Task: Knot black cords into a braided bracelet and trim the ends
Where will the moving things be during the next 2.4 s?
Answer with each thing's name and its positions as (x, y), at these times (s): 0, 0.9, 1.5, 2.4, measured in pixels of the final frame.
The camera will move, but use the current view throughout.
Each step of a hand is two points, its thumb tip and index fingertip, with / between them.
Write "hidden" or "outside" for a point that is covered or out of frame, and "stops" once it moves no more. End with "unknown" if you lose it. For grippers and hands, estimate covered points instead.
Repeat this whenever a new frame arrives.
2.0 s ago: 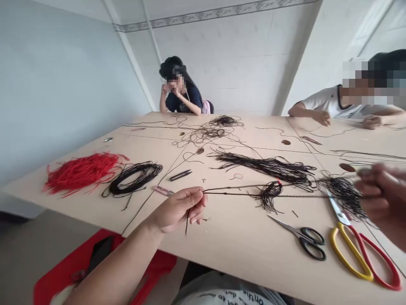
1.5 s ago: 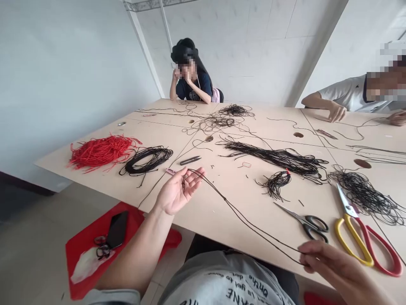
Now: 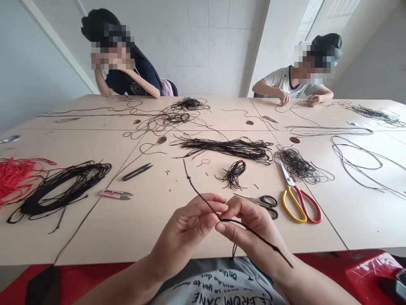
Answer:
black braided cord: (223, 221) (230, 233) (245, 220) (249, 227)
left hand: (216, 212)/(228, 211) (232, 220)/(230, 249) (238, 224)/(233, 261) (251, 227)/(252, 244)
right hand: (211, 231)/(226, 225) (248, 224)/(232, 232) (268, 213)/(258, 218) (265, 210)/(270, 216)

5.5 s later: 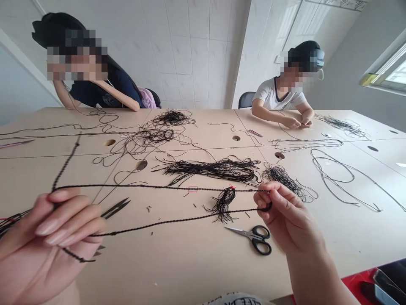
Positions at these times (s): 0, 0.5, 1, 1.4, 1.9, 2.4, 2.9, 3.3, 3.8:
black braided cord: (159, 203) (149, 218) (199, 194) (214, 173) hidden hidden hidden hidden hidden
long bundle of black cords: (209, 169) (209, 169) (209, 169) (214, 170) (210, 171) (220, 169) (217, 164) (217, 171) (215, 164)
right hand: (270, 189)/(267, 190) (273, 200)/(271, 208) (253, 159)/(256, 165) (245, 165)/(246, 165) (232, 167)/(231, 160) (234, 177)/(235, 172) (230, 169)/(231, 166) (227, 173)/(227, 169) (226, 168)/(228, 166)

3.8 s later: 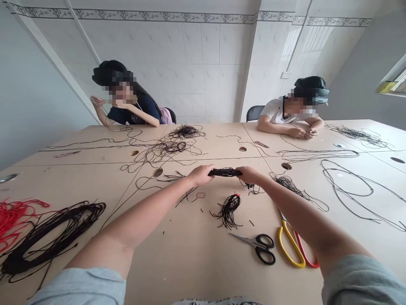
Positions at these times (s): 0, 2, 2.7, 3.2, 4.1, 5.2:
long bundle of black cords: (222, 173) (216, 178) stops
black braided cord: hidden hidden hidden hidden (244, 143) (167, 237)
left hand: (216, 176)/(215, 172) (211, 176)/(209, 173) (211, 174)/(209, 171) (222, 189)/(221, 185) (220, 182)/(218, 179) (169, 193)/(179, 209)

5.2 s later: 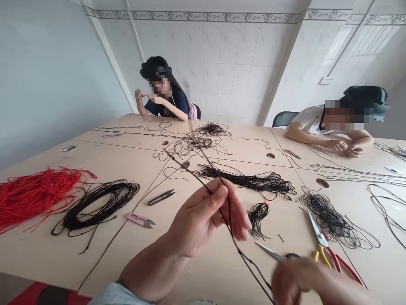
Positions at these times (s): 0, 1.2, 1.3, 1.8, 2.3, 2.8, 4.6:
black braided cord: (232, 233) (263, 238) (260, 238) (251, 232) (246, 207) (249, 214) (207, 165)
left hand: (232, 187)/(238, 206) (264, 214)/(271, 223) (259, 206)/(268, 212) (259, 242)/(271, 261) (244, 189)/(259, 222) (241, 193)/(261, 222) (199, 170)/(198, 182)

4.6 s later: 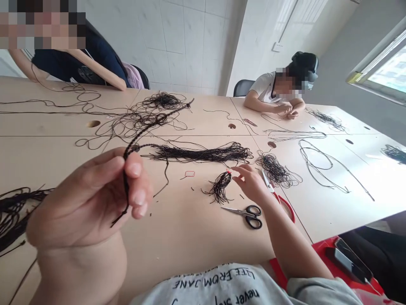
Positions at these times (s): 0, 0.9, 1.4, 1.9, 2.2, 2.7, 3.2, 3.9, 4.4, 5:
black braided cord: (136, 148) (191, 185) (195, 199) (200, 207) (207, 215) (214, 219) (210, 202) (224, 195) (217, 208) (217, 208)
small black string bundle with red tie: (221, 185) (207, 180) (213, 192) (213, 191) (218, 198) (235, 186) hidden hidden (230, 189) (230, 189)
short thin black string: hidden hidden (221, 179) (228, 189) (235, 191) (235, 185) (236, 177) (224, 181) (215, 172) (203, 182)
left hand: (126, 157)/(120, 176) (192, 172)/(201, 189) (202, 180)/(207, 196) (212, 181)/(214, 196) (223, 187)/(220, 202) (244, 176)/(238, 183) (218, 166)/(222, 177) (230, 201)/(232, 212) (224, 182)/(227, 191) (211, 181)/(209, 196)
right hand: (235, 176)/(229, 171) (224, 191)/(221, 190) (223, 183)/(225, 180) (233, 177)/(236, 179) (240, 181)/(245, 181) (331, 149)/(342, 153) (247, 188)/(244, 198) (224, 181)/(219, 180) (235, 177)/(239, 175) (230, 184)/(233, 186)

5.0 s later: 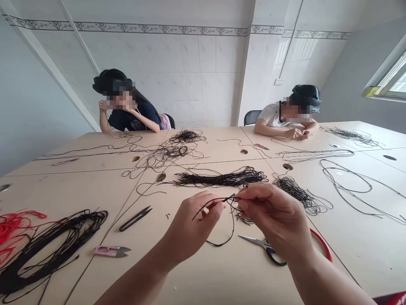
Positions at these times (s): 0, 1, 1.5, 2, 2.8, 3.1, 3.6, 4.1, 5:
black braided cord: (228, 225) (230, 226) (224, 234) (224, 246) (228, 243) (229, 244) stops
short thin black string: (216, 201) (213, 201) (223, 198) (225, 200) (232, 204) (233, 201) stops
left hand: (223, 201)/(222, 216) (228, 202)/(231, 200) (219, 191)/(215, 195) (225, 206)/(227, 215) (229, 214)/(225, 230) (229, 215)/(227, 228) (226, 215)/(222, 225) (223, 213)/(220, 223) (222, 212)/(220, 222)
right hand: (238, 202)/(238, 202) (227, 201)/(227, 196) (245, 215)/(243, 186) (229, 195)/(236, 198) (228, 180)/(228, 160) (230, 178)/(234, 177) (229, 178)/(239, 178) (226, 182)/(239, 175) (229, 180)/(233, 174)

